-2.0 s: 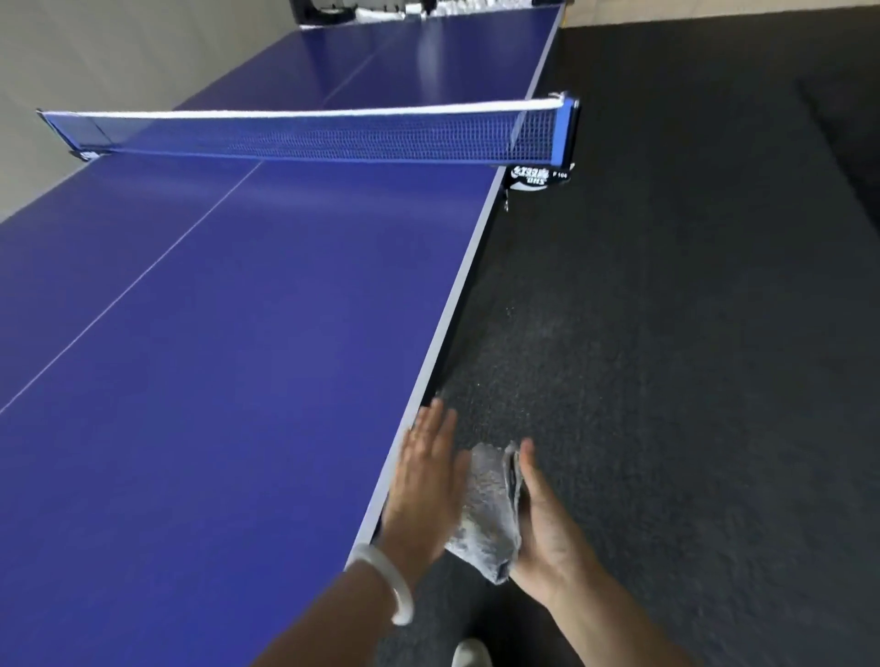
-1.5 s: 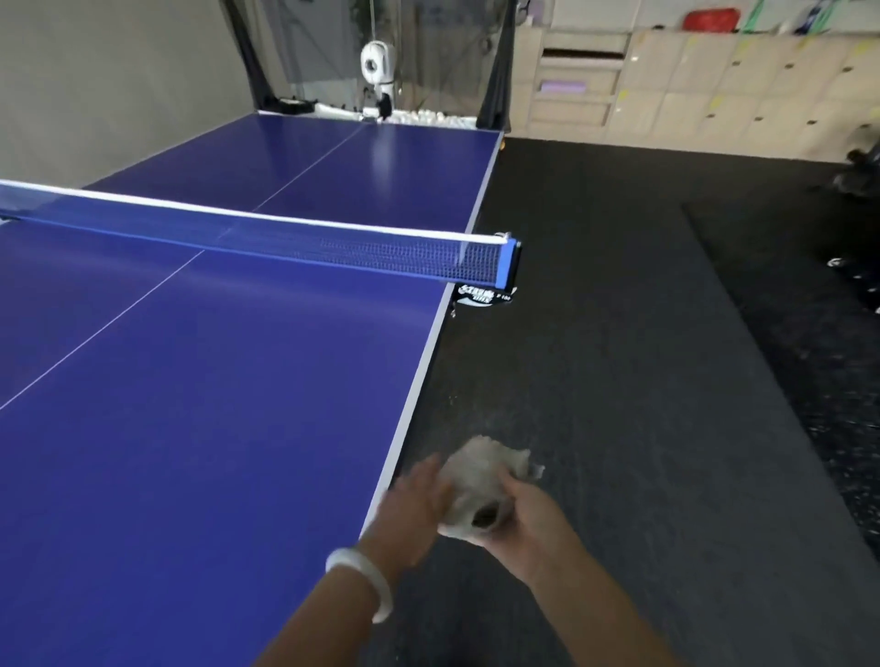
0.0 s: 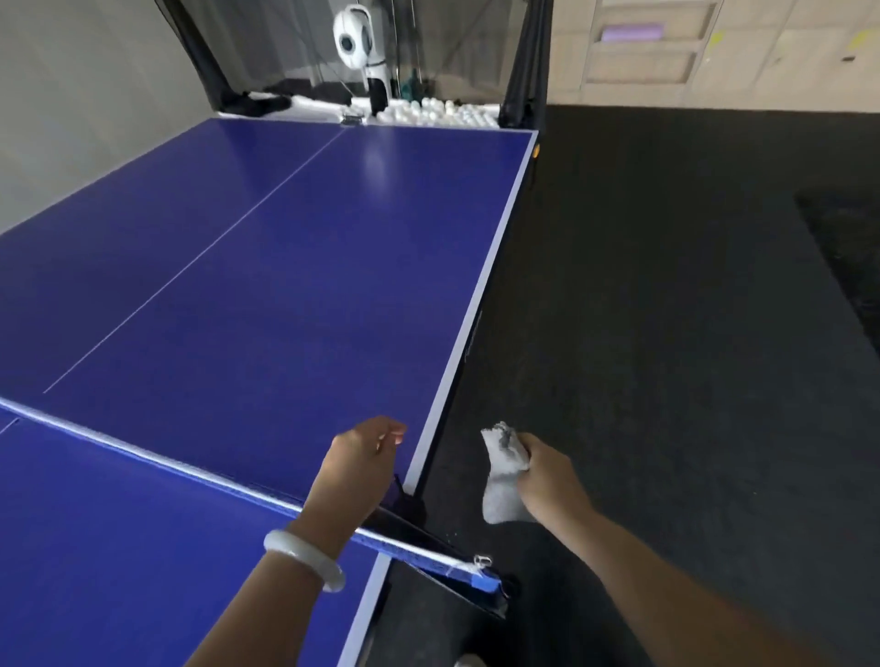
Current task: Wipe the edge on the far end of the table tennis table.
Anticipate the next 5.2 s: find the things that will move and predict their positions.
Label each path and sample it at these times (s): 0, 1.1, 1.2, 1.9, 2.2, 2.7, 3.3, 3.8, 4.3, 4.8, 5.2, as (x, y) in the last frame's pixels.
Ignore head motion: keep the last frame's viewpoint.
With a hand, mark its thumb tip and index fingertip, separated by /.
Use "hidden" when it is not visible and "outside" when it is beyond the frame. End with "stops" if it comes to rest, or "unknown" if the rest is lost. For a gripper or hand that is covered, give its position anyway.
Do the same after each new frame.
gray cleaning rag: (505, 476) (428, 438) (429, 431) (412, 463) (431, 425) (439, 384) (457, 348) (454, 358) (461, 339) (475, 299) (484, 281)
left hand: (382, 439)/(404, 432) (411, 414)/(419, 386) (414, 401)/(417, 375) (428, 322)/(424, 303) (425, 321)/(424, 302) (426, 319)/(425, 300) (429, 319)/(425, 302) (429, 318)/(424, 303) (429, 320)/(424, 307) (459, 263)/(460, 250) (470, 238)/(466, 224)
right hand: (511, 466)/(499, 446) (419, 431)/(419, 428) (423, 434)/(426, 421) (405, 469)/(416, 448) (432, 416)/(436, 418) (445, 362)/(461, 363) (462, 328)/(469, 324) (452, 331)/(458, 338) (459, 313)/(464, 325) (474, 276)/(477, 293) (502, 253)/(470, 279)

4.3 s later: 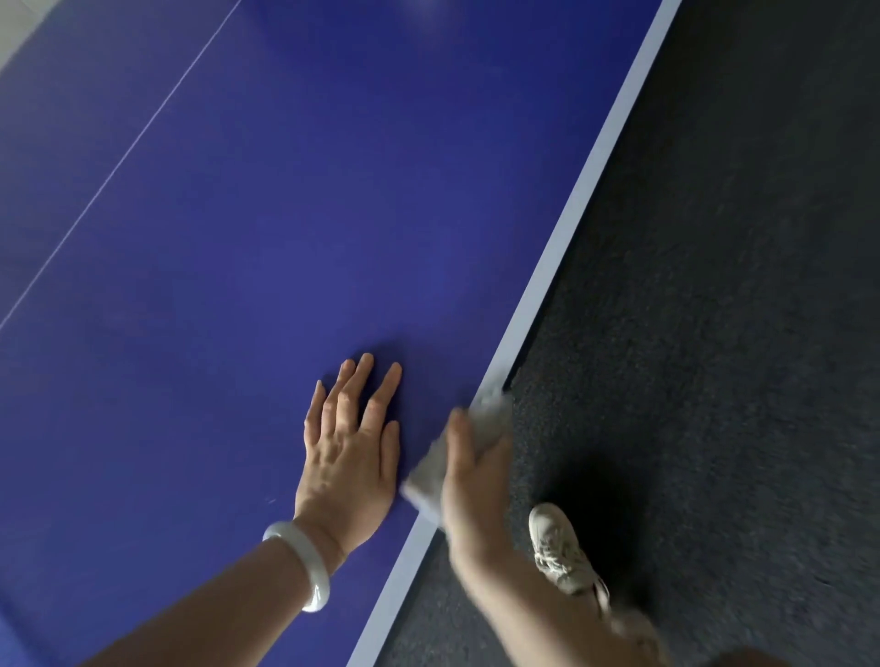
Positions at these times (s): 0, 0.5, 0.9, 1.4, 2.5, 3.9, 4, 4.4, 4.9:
gray cleaning rag: (454, 455) (507, 345) (527, 317) (528, 291) (547, 249) (608, 125) (598, 152) (646, 43) (665, 15)
left hand: (386, 419)/(389, 369) (481, 256)/(489, 218) (519, 180)/(516, 138) (520, 178)/(515, 138) (526, 174)/(518, 139) (602, 22)/outside (602, 20)/outside (608, 15)/outside (611, 21)/(594, 8)
right hand: (454, 404)/(476, 397) (507, 299)/(519, 313) (582, 251)/(506, 287) (560, 241)/(556, 236) (573, 189)/(566, 200) (641, 64)/(640, 92) (626, 91)/(622, 126) outside/(674, 30) outside/(674, 2)

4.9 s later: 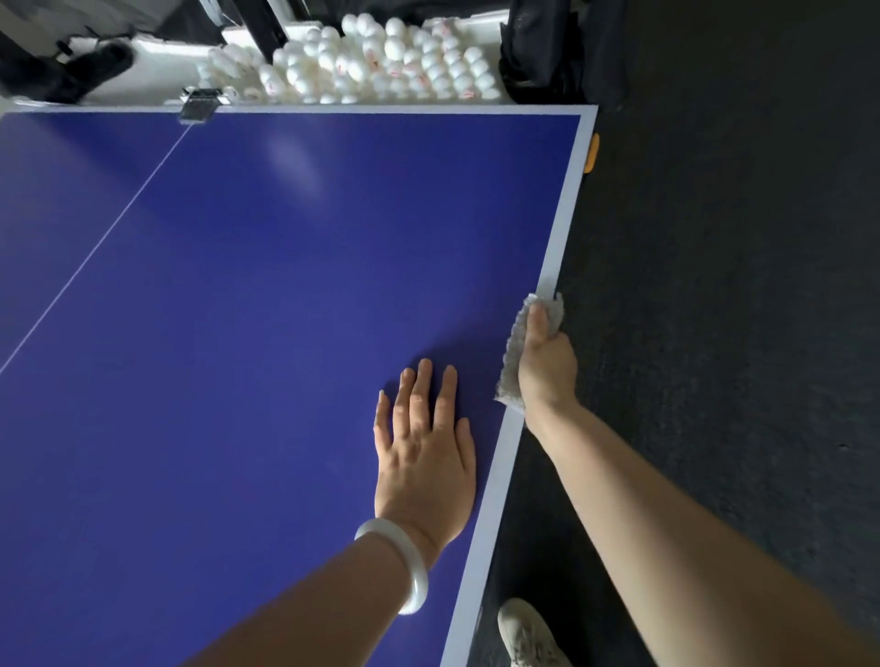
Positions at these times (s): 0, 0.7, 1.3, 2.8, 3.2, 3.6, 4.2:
gray cleaning rag: (524, 351) (501, 441) (537, 271) (561, 183) (550, 214) (551, 233) (532, 297)
left hand: (457, 420)/(442, 375) (511, 249)/(504, 212) (503, 243)/(504, 211) (506, 245)/(502, 223) (507, 243)/(502, 220) stops
right hand: (538, 303)/(532, 323) (507, 384)/(504, 378) (545, 230)/(555, 237) (574, 138)/(576, 163) (559, 181)/(559, 191) (547, 201)/(554, 185) (537, 254)/(546, 254)

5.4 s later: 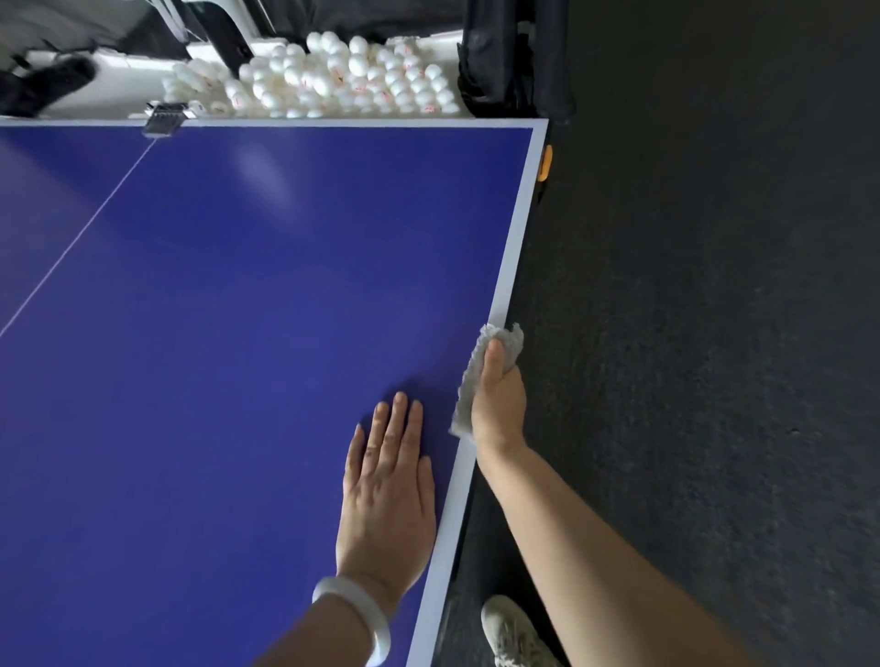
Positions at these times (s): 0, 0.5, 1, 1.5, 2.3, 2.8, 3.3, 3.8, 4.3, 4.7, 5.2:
gray cleaning rag: (481, 375) (478, 402) (467, 471) (455, 548) outside outside outside outside outside outside outside
left hand: (418, 457)/(410, 408) (416, 452)/(411, 401) (413, 451)/(409, 401) (414, 452)/(411, 401) (404, 466)/(413, 421) outside outside outside outside outside outside
right hand: (493, 343)/(488, 349) (498, 367)/(489, 366) unknown

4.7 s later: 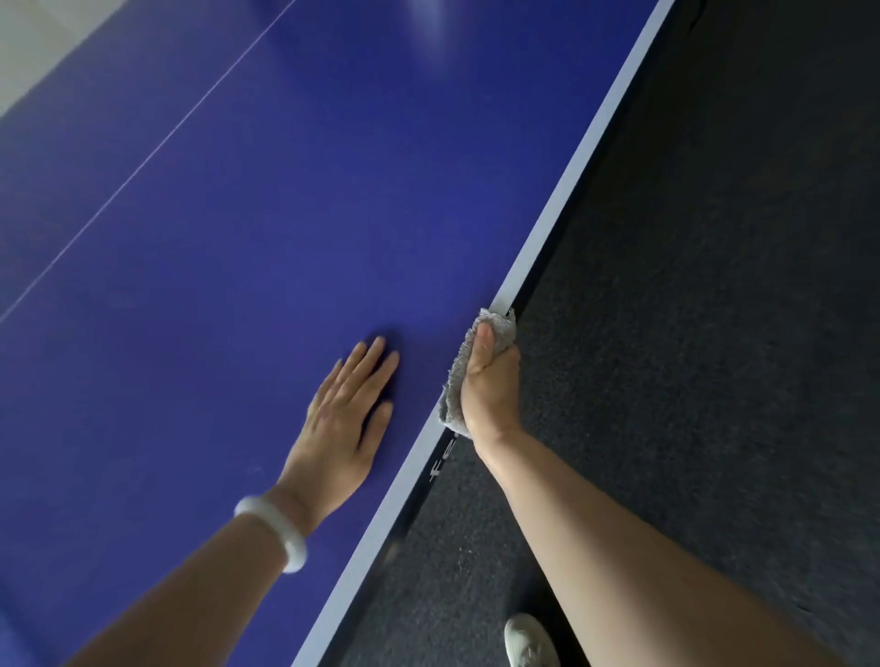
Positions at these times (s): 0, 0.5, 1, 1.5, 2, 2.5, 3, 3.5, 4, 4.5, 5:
gray cleaning rag: (469, 369) (396, 507) (368, 557) (377, 532) (399, 488) (350, 579) outside outside (404, 496) (415, 461) (485, 343)
left hand: (385, 398)/(391, 353) (363, 413)/(378, 366) (362, 411)/(377, 365) (359, 411)/(375, 366) (357, 408)/(373, 366) (283, 568)/(297, 507) (281, 564)/(295, 507) (279, 572)/(298, 507) (286, 534)/(314, 498) (402, 351)/(403, 309) (406, 352)/(405, 310)
right hand: (483, 323)/(480, 335) (407, 451)/(415, 436) (382, 507)/(393, 486) (392, 488)/(412, 463) (408, 452)/(423, 435) (358, 538)/(386, 512) (302, 634)/(306, 618) outside (387, 483)/(455, 448) (395, 455)/(465, 410) (470, 338)/(524, 314)

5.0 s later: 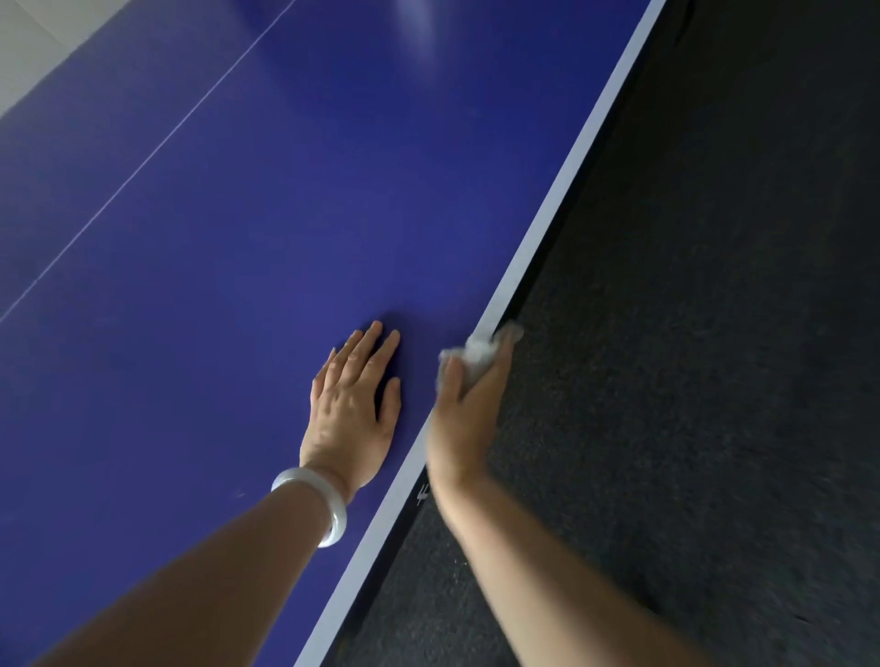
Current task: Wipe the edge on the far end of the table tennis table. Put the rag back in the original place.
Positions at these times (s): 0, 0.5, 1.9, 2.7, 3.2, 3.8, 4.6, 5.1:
gray cleaning rag: (472, 364) (508, 283) outside outside outside outside outside outside
left hand: (391, 376)/(390, 332) (390, 375)/(390, 331) outside outside outside outside outside outside
right hand: (456, 360)/(510, 334) (499, 270)/(512, 259) outside outside outside outside outside outside

